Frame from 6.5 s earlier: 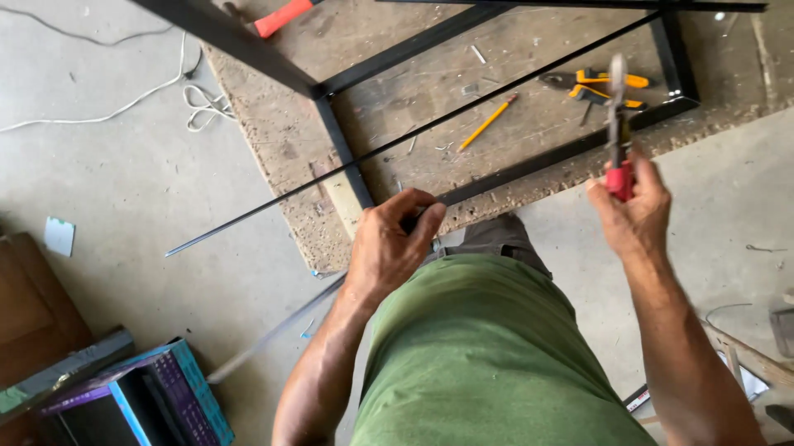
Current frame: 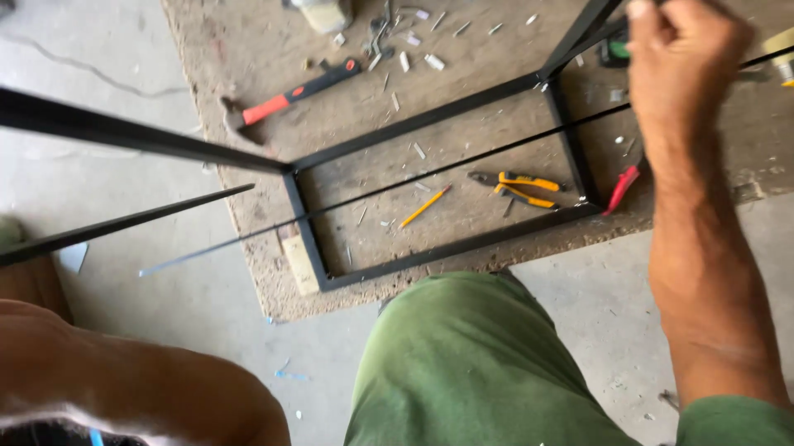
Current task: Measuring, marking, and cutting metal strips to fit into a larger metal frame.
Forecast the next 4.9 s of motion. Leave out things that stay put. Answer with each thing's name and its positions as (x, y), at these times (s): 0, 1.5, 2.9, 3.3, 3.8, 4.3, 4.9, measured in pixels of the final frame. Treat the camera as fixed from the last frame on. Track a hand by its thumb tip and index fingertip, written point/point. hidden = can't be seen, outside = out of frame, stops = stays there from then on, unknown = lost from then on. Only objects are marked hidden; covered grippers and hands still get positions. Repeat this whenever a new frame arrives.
red-handled tin snips: (628, 181) (653, 161) (427, 264) (419, 267) (424, 262) (428, 261) (434, 262)
short black metal channel strips: (112, 227) (384, 274) (272, 310) (282, 317) (290, 316) stops
left hand: outside/(11, 262) (395, 254)/(413, 251) (284, 291)/(298, 303) (298, 300)/(310, 308) (306, 299)/(316, 302) stops
right hand: outside/(671, 54) (621, 195)/(683, 179) (455, 291)/(414, 238) (446, 268)/(402, 235) (445, 263)/(409, 230) (451, 259)/(419, 228) (460, 261)/(427, 230)

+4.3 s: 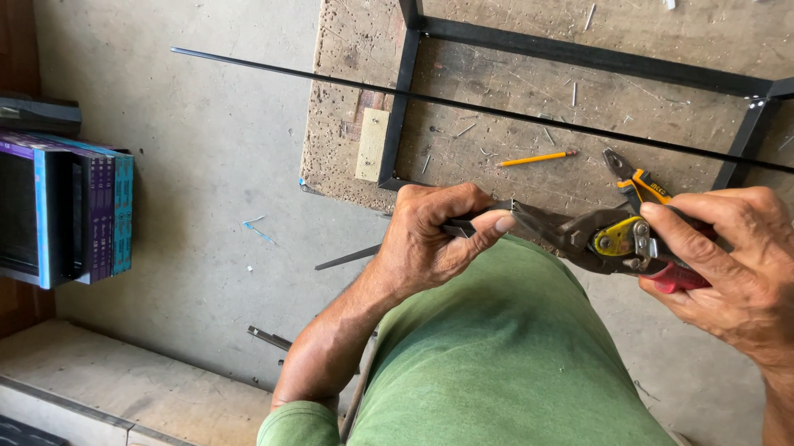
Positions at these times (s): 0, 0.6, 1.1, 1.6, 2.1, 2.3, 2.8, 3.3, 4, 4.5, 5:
red-handled tin snips: (615, 242) (618, 246) (613, 239) (599, 250) (603, 254) (604, 254) (598, 250) (598, 250) (615, 244) (606, 252) (611, 257)
short black metal channel strips: (462, 224) (464, 225) (449, 215) (447, 219) (454, 224) (459, 222) (460, 218) (460, 221) (456, 220) (464, 235) (468, 241)
left hand: (510, 219)/(492, 228) (510, 223)/(492, 231) (488, 208)/(496, 194) (488, 213)/(504, 192) (511, 225)/(507, 194) (517, 228)/(513, 193) (516, 222)/(511, 191) (511, 222)/(506, 194) (499, 213)/(508, 193) (508, 229)/(513, 215) (510, 244)/(514, 228)
right hand: (639, 252)/(651, 205) (646, 260)/(658, 212) (619, 283)/(629, 208) (613, 298)/(619, 225) (620, 304)/(625, 230) (619, 300)/(625, 229) (626, 277)/(631, 224) (644, 262)/(634, 226) (631, 273)/(647, 215) (627, 278)/(637, 218) (642, 279)/(638, 222)

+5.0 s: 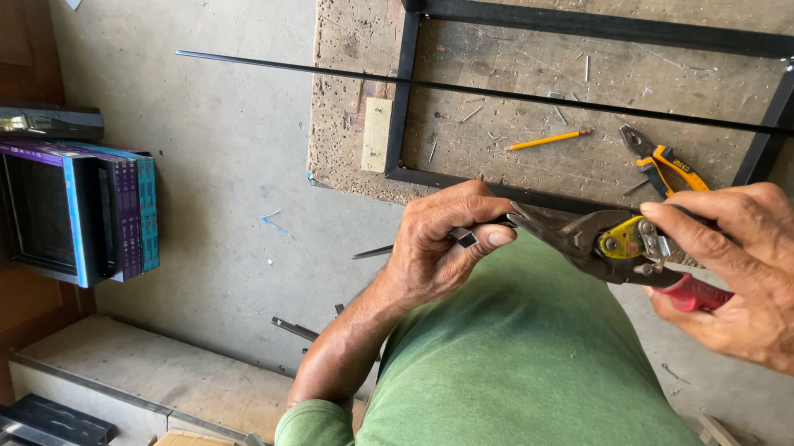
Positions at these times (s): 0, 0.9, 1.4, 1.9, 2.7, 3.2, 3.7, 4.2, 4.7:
red-handled tin snips: (623, 243) (629, 256) (623, 258) (630, 244) (629, 247) (660, 225) (625, 246) (622, 246) (638, 226)
left hand: (508, 236)/(514, 218) (517, 248)/(523, 226) (513, 253)/(519, 233) (513, 250)/(523, 235) (525, 250)/(524, 235) (507, 234)/(535, 209) (514, 226)/(512, 204) (524, 230)/(517, 217) (522, 223)/(533, 204)
right hand: (658, 265)/(651, 205) (682, 265)/(657, 219) (655, 267)/(654, 218) (660, 258)/(665, 207) (673, 251)/(663, 207) (662, 268)/(683, 192) (644, 280)/(658, 210) (653, 262)/(652, 212) (650, 261)/(671, 196)

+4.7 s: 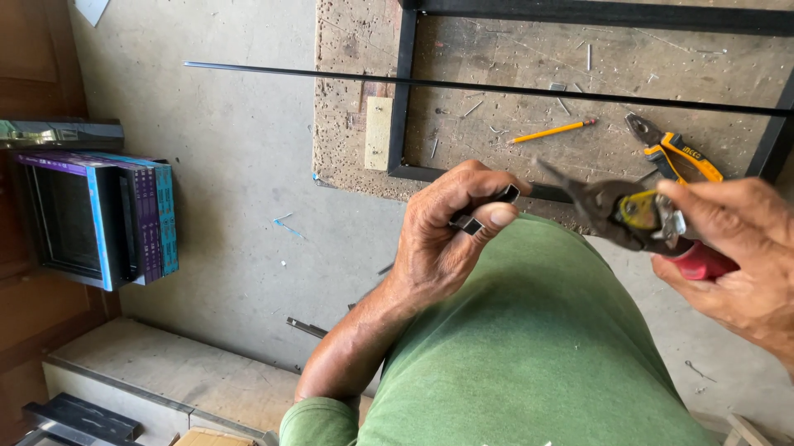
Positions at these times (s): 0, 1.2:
red-handled tin snips: (639, 216) (750, 172)
short black metal channel strips: (469, 218) (514, 230)
left hand: (509, 212)/(523, 193) (571, 224)/(581, 192)
right hand: (653, 251)/(671, 183) (712, 212)/(788, 165)

